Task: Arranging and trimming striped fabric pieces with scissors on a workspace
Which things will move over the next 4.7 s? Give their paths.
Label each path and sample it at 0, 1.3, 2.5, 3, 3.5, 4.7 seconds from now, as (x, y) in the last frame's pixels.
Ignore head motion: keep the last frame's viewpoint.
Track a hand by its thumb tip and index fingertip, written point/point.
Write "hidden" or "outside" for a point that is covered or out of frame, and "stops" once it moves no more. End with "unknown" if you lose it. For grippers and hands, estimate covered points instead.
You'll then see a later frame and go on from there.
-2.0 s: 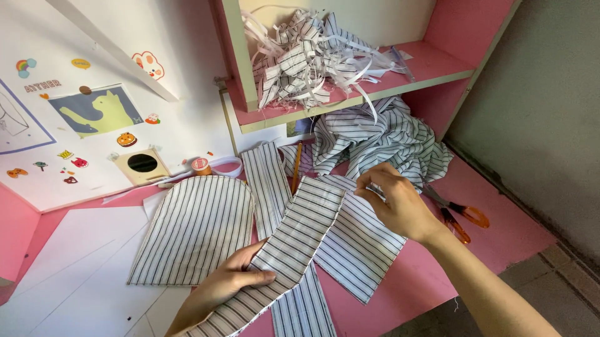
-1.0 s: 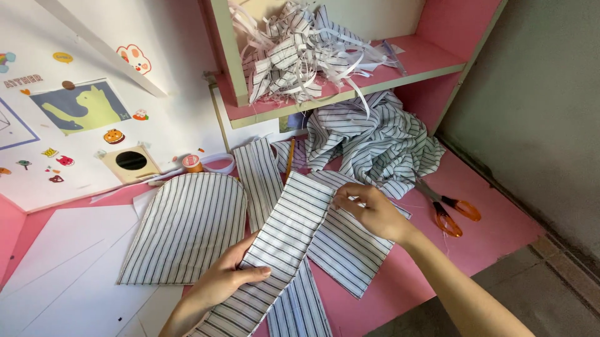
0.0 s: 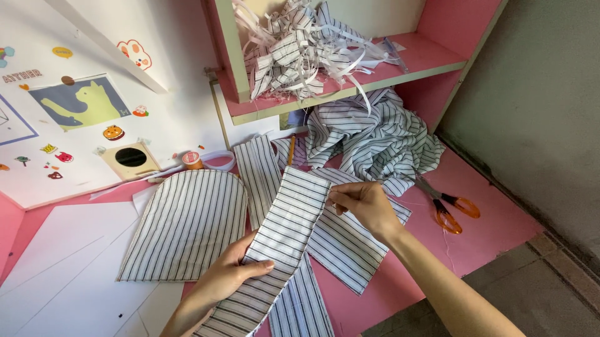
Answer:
long striped fabric strip: (272, 256) (270, 252) (269, 244) stops
orange-handled scissors: (443, 202) (443, 202) (456, 193) (501, 190) (485, 189) (485, 189)
left hand: (273, 266)/(281, 237) (271, 261)/(276, 230) (266, 256)/(275, 233) (265, 255)/(273, 231) (264, 257)/(272, 234) (258, 264)/(265, 243)
right hand: (330, 195)/(325, 197) (383, 161)/(381, 168) (456, 208)/(455, 193) (497, 207)/(493, 185) (430, 195)/(421, 183) (474, 196)/(471, 193)

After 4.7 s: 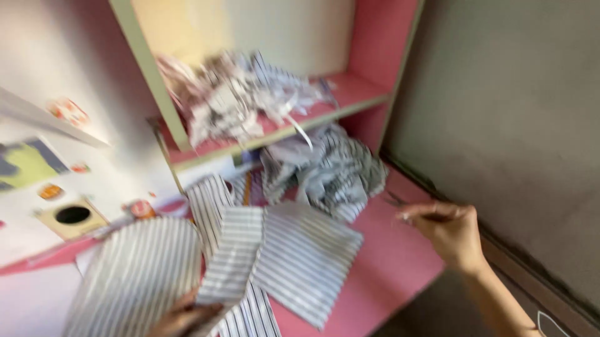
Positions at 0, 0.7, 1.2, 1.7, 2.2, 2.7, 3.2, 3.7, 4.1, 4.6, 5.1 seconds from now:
long striped fabric strip: (225, 286) (217, 280) (210, 275) (207, 276) (201, 275) (189, 289) (187, 293) (183, 292) (161, 290) (181, 310) (174, 317)
arched striped fabric panel: (302, 260) (302, 260) (291, 254) (287, 208) (293, 244) (296, 254) (268, 205) (252, 233) (245, 248) stops
right hand: (406, 216)/(402, 213) (296, 68)/(292, 11) (302, 264)/(294, 252) (297, 176)/(298, 184) (290, 78)/(283, 62) (315, 248)/(328, 203) (322, 204)/(320, 194) (276, 262)/(282, 250) (252, 297)/(248, 290) (248, 282)/(241, 298) (249, 284)/(248, 284)

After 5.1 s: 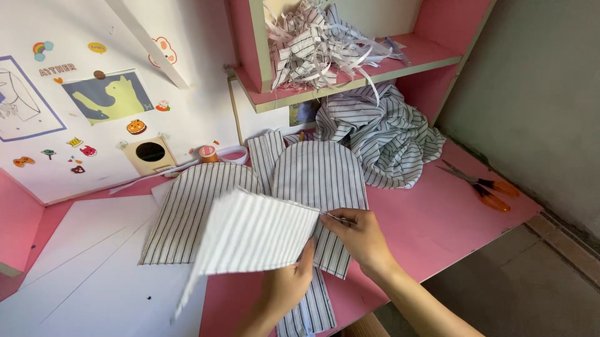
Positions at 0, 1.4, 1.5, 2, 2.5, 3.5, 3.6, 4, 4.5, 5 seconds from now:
long striped fabric strip: (258, 234) (377, 287) (374, 286) (328, 255) (321, 234) (332, 216) (349, 220) (351, 234) (349, 264) (343, 271)
left hand: (316, 244)/(309, 220) (298, 229)/(300, 234) (297, 227)/(296, 234) (257, 215)/(255, 220) (257, 218)/(255, 221) (285, 239)/(286, 246) (320, 255)/(324, 266) (389, 335)/(393, 275) (325, 228)/(312, 192) (275, 268)/(289, 209)
right hand: (322, 217)/(319, 218) (345, 231)/(324, 234) (360, 227)/(340, 232) (392, 247)/(383, 236) (387, 213)/(366, 200) (391, 221)/(377, 206) (412, 214)/(375, 196) (363, 226)/(370, 214) (339, 232)/(330, 227) (346, 238)/(319, 240)

